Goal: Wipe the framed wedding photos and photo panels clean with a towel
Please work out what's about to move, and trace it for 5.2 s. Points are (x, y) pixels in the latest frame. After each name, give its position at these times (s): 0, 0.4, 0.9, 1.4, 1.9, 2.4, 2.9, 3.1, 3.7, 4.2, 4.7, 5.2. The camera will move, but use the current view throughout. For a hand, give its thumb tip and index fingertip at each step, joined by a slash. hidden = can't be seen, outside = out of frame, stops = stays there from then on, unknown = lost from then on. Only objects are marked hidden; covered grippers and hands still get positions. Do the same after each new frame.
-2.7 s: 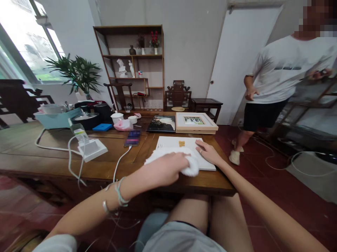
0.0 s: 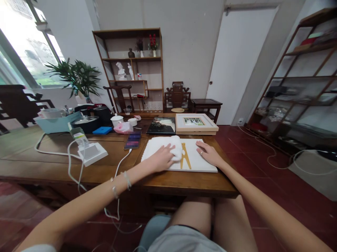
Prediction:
white towel: (162, 149) (162, 154) (164, 144) (164, 146) (180, 146) (182, 154) (182, 148) (183, 159) (187, 144) (189, 177) (162, 143) (162, 148)
left hand: (174, 161)/(174, 160) (174, 169)/(175, 168) (178, 153)/(173, 154) (180, 151)/(173, 153) (196, 158)/(192, 157) (199, 168)/(194, 165) (195, 162)/(196, 162) (200, 178)/(197, 175) (204, 155)/(202, 154) (182, 187)/(191, 194) (165, 149)/(170, 151) (178, 160)/(174, 161)
right hand: (197, 149)/(194, 144) (198, 149)/(194, 144) (197, 149)/(194, 144) (197, 149)/(194, 144) (199, 147)/(193, 143) (200, 149)/(194, 144) (201, 149)/(193, 143) (201, 150)/(193, 144) (204, 141)/(201, 136) (198, 147)/(196, 144) stops

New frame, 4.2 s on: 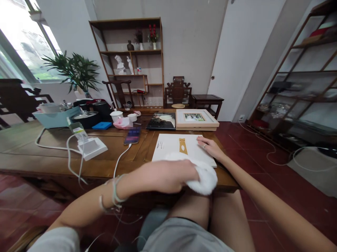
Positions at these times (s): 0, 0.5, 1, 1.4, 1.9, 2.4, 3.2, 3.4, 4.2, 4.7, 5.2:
white towel: (189, 172) (162, 139) (162, 144) (161, 149) (162, 138) (160, 154) (162, 140) (159, 155) (180, 142) (179, 144) (181, 147)
left hand: (181, 182)/(190, 189) (165, 145)/(169, 147) (178, 156)/(173, 156) (175, 164)/(172, 164) (177, 145)/(173, 147) (175, 170)/(170, 170) (178, 149)/(173, 150) (177, 169)/(172, 170) (197, 154)/(192, 153) (198, 155)/(190, 154) (200, 164)/(195, 159)

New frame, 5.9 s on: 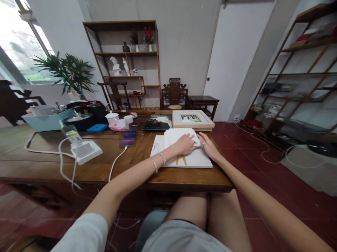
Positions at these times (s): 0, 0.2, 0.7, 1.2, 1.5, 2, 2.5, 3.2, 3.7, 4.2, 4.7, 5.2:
white towel: (181, 139) (185, 146) (177, 149) (176, 146) (171, 154) (155, 145) (157, 136) (158, 149) (159, 141) (160, 145) (175, 140) (175, 145)
left hand: (198, 147)/(194, 146) (205, 158)/(199, 155) (195, 161)/(189, 159) (188, 158)/(186, 159) (184, 161)/(179, 164) (161, 154)/(163, 156) (169, 144)/(164, 146) (169, 161)/(166, 163) (171, 150)/(165, 151) (175, 153)/(168, 156) (191, 148)/(186, 149) (190, 157)/(187, 157)
right hand: (199, 138)/(198, 132) (201, 137)/(197, 133) (196, 145)/(192, 140) stops

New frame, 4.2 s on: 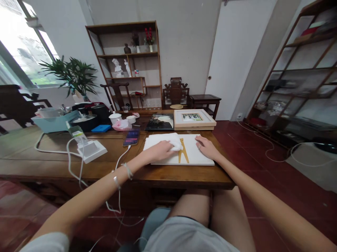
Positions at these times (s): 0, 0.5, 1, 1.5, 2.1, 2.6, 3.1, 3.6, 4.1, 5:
white towel: (162, 143) (176, 139) (177, 144) (180, 148) (183, 138) (184, 161) (160, 139) (160, 150) (161, 138) (163, 138)
left hand: (177, 151)/(170, 154) (192, 147)/(187, 147) (192, 155)/(189, 155) (194, 160)/(194, 159) (198, 145)/(197, 143) (192, 175)/(194, 179) (169, 146)/(169, 147) (173, 163)/(172, 164) (175, 147)/(171, 147) (178, 140)/(172, 143)

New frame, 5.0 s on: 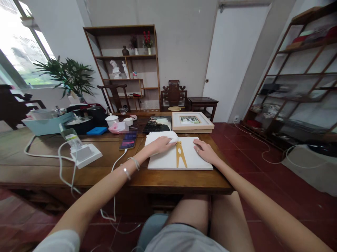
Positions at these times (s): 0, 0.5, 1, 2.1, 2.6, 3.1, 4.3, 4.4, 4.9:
white towel: (161, 141) (174, 150) (174, 142) (183, 141) (179, 161) (156, 145) (160, 140) (159, 139) (157, 158)
left hand: (177, 143)/(170, 146) (190, 163)/(187, 163) (191, 150)/(188, 150) (200, 148)/(197, 145) (197, 177)/(190, 175) (166, 153)/(165, 153) (174, 148)/(172, 147) (174, 147)/(173, 146) (171, 176)/(168, 175)
right hand: (195, 147)/(192, 142) (195, 147)/(191, 142) (195, 147)/(191, 142) (201, 139)/(198, 136) (193, 146)/(193, 138) (192, 149)/(191, 142) stops

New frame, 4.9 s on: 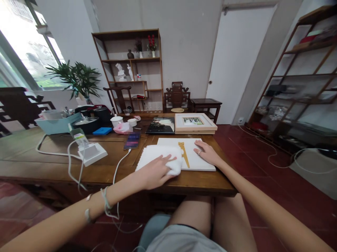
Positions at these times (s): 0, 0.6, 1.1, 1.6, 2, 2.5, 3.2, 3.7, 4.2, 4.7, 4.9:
white towel: (160, 158) (176, 142) (179, 155) (177, 140) (183, 158) (184, 141) (172, 145) (160, 142) (161, 148) (161, 146) (163, 140)
left hand: (173, 176)/(170, 175) (192, 150)/(188, 149) (196, 174)/(192, 170) (193, 147)/(187, 147) (201, 178)/(197, 172) (201, 147)/(197, 147) (168, 149)/(177, 148) (172, 152)/(169, 152) (175, 161)/(171, 163) (177, 156)/(173, 157) (178, 147)/(174, 148)
right hand: (194, 150)/(193, 144) (195, 150)/(192, 143) (199, 152)/(192, 144) (197, 148)/(193, 143) (200, 150)/(193, 144) (204, 143)/(199, 138) (197, 149)/(194, 143) stops

